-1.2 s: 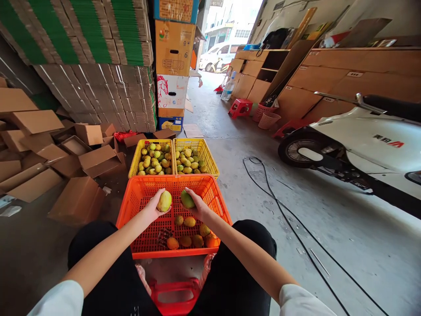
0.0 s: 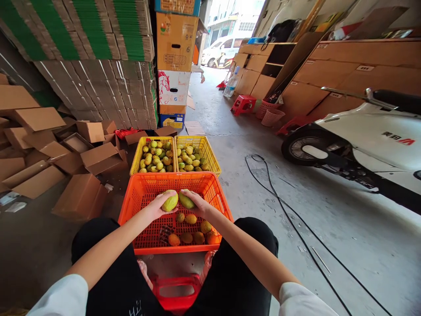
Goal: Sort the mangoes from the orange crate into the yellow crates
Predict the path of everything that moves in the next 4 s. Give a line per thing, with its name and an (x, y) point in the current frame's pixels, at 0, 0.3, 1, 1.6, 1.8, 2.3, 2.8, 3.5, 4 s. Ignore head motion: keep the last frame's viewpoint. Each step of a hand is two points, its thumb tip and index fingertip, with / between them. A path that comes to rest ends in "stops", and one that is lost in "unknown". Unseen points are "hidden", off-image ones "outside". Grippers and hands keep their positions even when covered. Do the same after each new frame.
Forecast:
left hand: (177, 192)/(175, 193) (170, 189)/(171, 194) (173, 190)/(172, 194) (167, 191)/(173, 197) (173, 190)/(175, 196) (172, 190)/(172, 194) (167, 190)/(175, 196) stops

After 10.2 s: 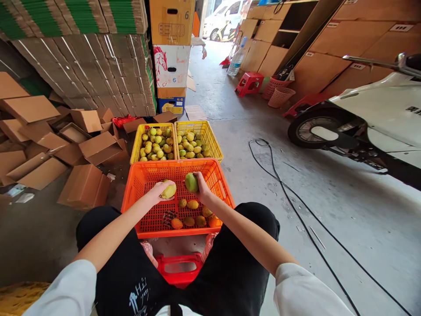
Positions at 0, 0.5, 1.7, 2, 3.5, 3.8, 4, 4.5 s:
left hand: (175, 182)/(173, 184) (171, 181)/(172, 184) (166, 176)/(170, 181) (163, 177)/(169, 181) (174, 181)/(171, 183) (167, 179)/(169, 184) (165, 180)/(169, 184) (176, 181)/(175, 184)
right hand: (193, 172)/(189, 176) (189, 173)/(188, 177) (189, 175)/(189, 178) (190, 175)/(187, 179) (185, 175)/(186, 178) (190, 175)/(187, 179) (190, 175)/(188, 179) (184, 175)/(187, 177)

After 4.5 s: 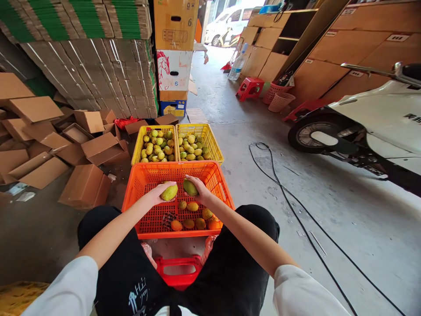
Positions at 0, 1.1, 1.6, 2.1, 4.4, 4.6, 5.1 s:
left hand: (177, 182)/(176, 185) (173, 181)/(169, 182) (167, 181)/(171, 185) (171, 179)/(169, 183) (170, 183)/(170, 186) (176, 182)/(172, 187) (167, 181)/(170, 185)

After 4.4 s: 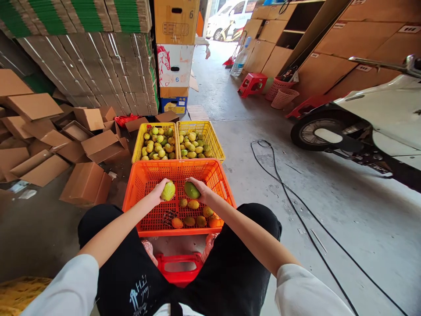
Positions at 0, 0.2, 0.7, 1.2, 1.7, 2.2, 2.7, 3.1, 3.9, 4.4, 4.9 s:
darker green mango: (191, 190) (191, 189) (191, 188) (190, 187) (191, 184) stops
right hand: (185, 179)/(186, 181) (185, 178)/(187, 179) (190, 177)/(190, 180) (186, 177)/(188, 178) (192, 175)/(191, 178) stops

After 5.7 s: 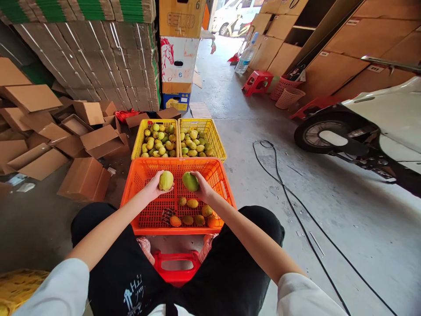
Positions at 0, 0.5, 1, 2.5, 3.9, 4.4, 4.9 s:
pale yellow-green mango: (166, 181) (165, 183) (166, 193) (163, 188) hidden hidden hidden
darker green mango: (190, 182) (192, 183) hidden (194, 193) hidden hidden hidden
left hand: (165, 170)/(169, 174) (165, 172)/(167, 175) (172, 182)/(171, 187) (162, 177)/(167, 182) (177, 202)/(174, 200) (183, 236)/(181, 231) (183, 235)/(181, 231)

